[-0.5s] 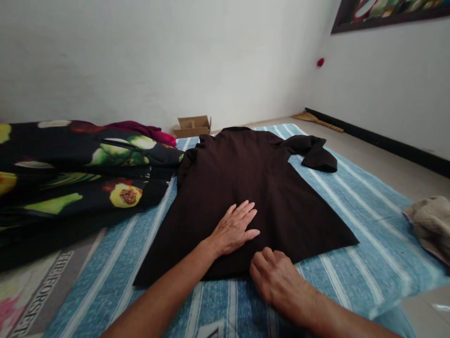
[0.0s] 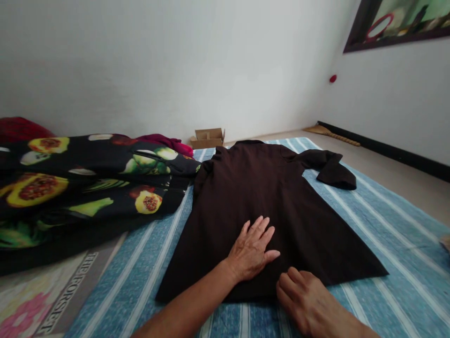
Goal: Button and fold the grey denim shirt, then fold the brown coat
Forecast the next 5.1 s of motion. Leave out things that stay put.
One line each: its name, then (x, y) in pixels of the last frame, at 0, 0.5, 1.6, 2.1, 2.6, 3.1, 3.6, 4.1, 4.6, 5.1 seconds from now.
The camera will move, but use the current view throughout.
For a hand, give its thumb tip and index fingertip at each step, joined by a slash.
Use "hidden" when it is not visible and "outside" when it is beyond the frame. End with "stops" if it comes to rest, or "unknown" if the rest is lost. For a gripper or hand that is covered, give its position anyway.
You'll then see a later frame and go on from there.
brown coat: (259, 202) (252, 199) (252, 199) (252, 199) (252, 199) (253, 187) (247, 179) (247, 181) (255, 186) (255, 187)
left hand: (277, 254)/(275, 230) (273, 253)/(273, 228) (280, 268)/(278, 233) (281, 272)/(278, 236) (211, 206)/(214, 203) (197, 196)/(199, 195) (169, 156)/(171, 156) (192, 149)/(200, 147) (202, 170)/(197, 168) (217, 181)/(216, 174)
right hand: (281, 298)/(282, 304) (325, 225)/(328, 225) (317, 216)/(319, 213) (277, 233)/(275, 220) (225, 182)/(228, 182) (228, 185)/(230, 185) (228, 186)/(230, 184) (224, 191)/(228, 184) (224, 191)/(226, 185) (227, 190)/(227, 185)

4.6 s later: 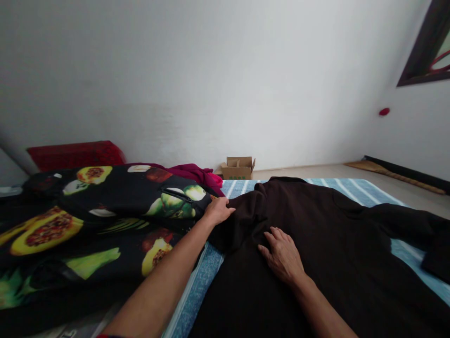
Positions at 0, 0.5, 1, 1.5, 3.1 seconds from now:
left hand: (235, 208)/(230, 204) (252, 227)/(251, 216) (234, 183)/(235, 187) (247, 212)/(244, 214) unknown
right hand: (261, 245)/(263, 234) (266, 246)/(264, 234) (261, 244)/(263, 233) (261, 243)/(262, 233) (249, 253)/(254, 231)

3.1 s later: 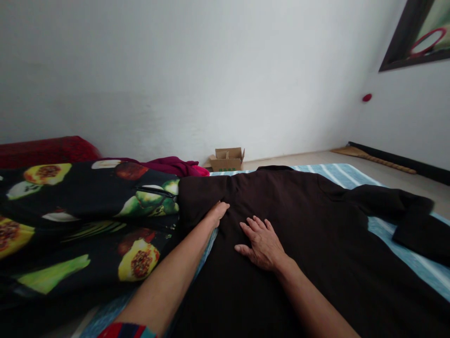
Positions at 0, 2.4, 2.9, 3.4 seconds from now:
right hand: (234, 246)/(240, 223) (350, 204)/(355, 214) (354, 201)/(354, 206) (362, 216)/(361, 218)

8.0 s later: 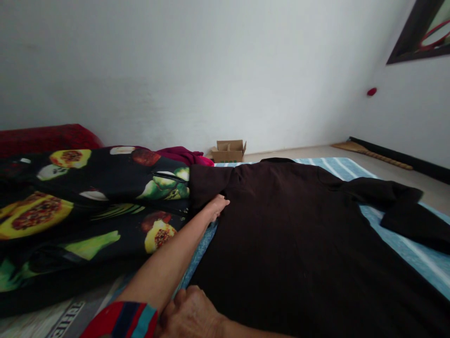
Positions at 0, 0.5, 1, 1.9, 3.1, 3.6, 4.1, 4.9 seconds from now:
brown coat: (292, 239) (283, 233) (276, 228) (292, 242) stops

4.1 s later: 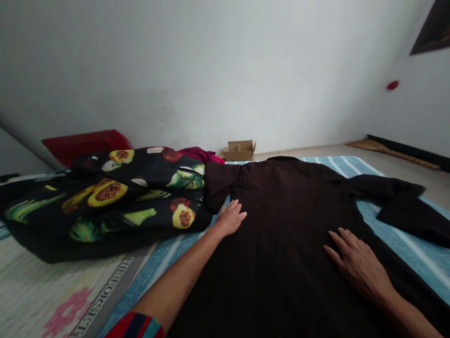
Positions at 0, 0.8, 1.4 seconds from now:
left hand: (244, 213)/(243, 206) (254, 250)/(241, 233) (249, 272)/(237, 251)

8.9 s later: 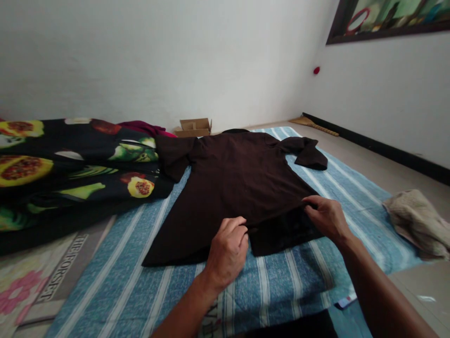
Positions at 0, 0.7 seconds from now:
left hand: (244, 234)/(252, 235) (238, 213)/(243, 214)
right hand: (305, 205)/(298, 202) (274, 247)/(268, 250)

